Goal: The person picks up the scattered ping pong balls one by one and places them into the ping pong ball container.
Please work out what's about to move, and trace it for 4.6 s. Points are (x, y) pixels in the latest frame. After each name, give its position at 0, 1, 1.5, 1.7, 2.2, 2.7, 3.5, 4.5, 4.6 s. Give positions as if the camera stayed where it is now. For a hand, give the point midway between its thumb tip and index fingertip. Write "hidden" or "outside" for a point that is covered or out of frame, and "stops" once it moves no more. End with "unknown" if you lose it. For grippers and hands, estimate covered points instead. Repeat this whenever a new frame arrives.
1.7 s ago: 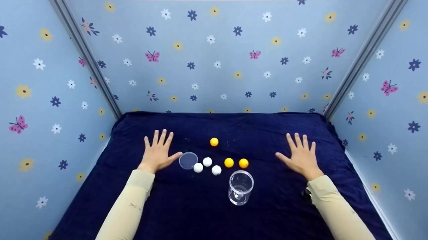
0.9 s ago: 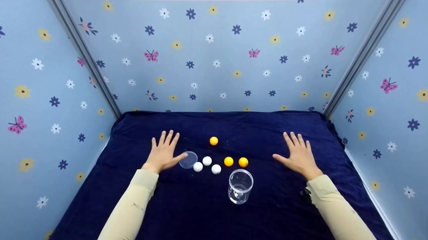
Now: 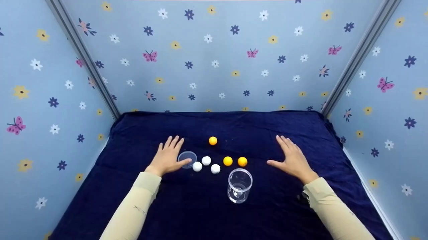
left hand: (182, 146) (186, 151) (187, 152) (187, 152) (187, 155) (188, 158) (190, 161) stops
right hand: (268, 146) (261, 152) (257, 157) (256, 158) (253, 162) (250, 166) (245, 174) (240, 178) (239, 179)

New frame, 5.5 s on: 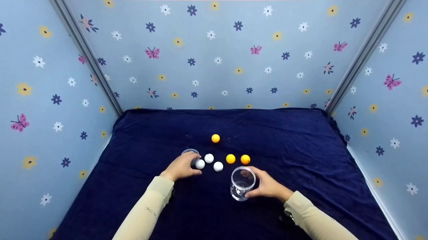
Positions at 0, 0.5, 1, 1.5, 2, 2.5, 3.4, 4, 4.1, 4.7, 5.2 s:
white ping pong ball: (200, 164) (200, 164) (200, 164) (200, 164) (201, 163) (200, 160) (203, 157) (205, 155) (206, 154) (211, 155) (214, 154)
left hand: (196, 162) (196, 162) (197, 162) (197, 163) (198, 162) (197, 158) (199, 155) (202, 153) (203, 153) (207, 153) (210, 153)

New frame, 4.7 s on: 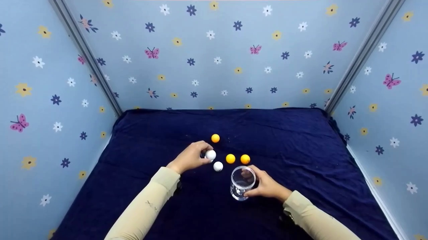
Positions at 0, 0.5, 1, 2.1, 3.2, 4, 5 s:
white ping pong ball: (211, 155) (214, 154) (218, 154) (226, 159) (236, 169) (239, 176) (245, 186)
left hand: (207, 153) (210, 153) (214, 153) (221, 157) (231, 167) (235, 174) (234, 178)

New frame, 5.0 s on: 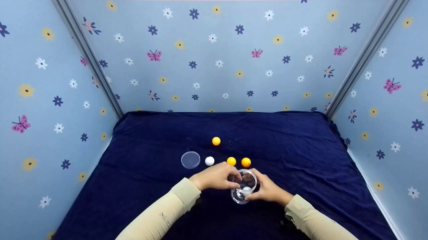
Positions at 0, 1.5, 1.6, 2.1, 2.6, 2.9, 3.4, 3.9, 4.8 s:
left hand: (235, 181) (236, 174) (236, 174) (235, 171) (234, 167) (232, 166) (230, 162) (227, 161) (219, 159)

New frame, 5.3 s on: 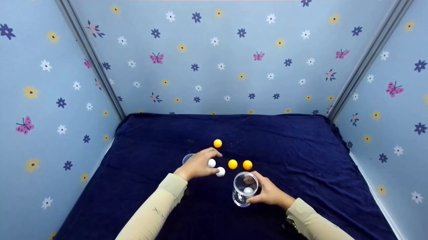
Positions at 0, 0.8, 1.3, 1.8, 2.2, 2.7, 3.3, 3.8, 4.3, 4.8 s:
white ping pong ball: (211, 163) (211, 163) (211, 163) (211, 163) (211, 163) (211, 163) (211, 163) (213, 162) (213, 156) (212, 154)
left hand: (216, 160) (209, 159) (208, 158) (207, 157) (207, 158) (207, 160) (208, 161) (210, 159) (210, 154) (210, 153)

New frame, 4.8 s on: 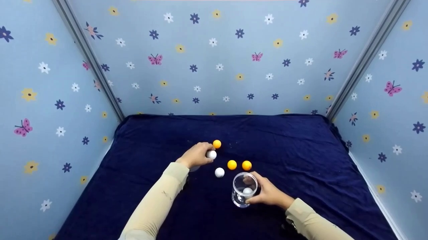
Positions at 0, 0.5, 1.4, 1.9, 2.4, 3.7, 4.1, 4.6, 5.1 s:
white ping pong ball: (211, 155) (212, 155) (215, 157) (217, 158) (219, 159) (231, 166) (234, 168) (237, 172) (239, 175)
left hand: (210, 153) (210, 154) (213, 155) (215, 156) (217, 157) (228, 164) (230, 166) (234, 170) (236, 173)

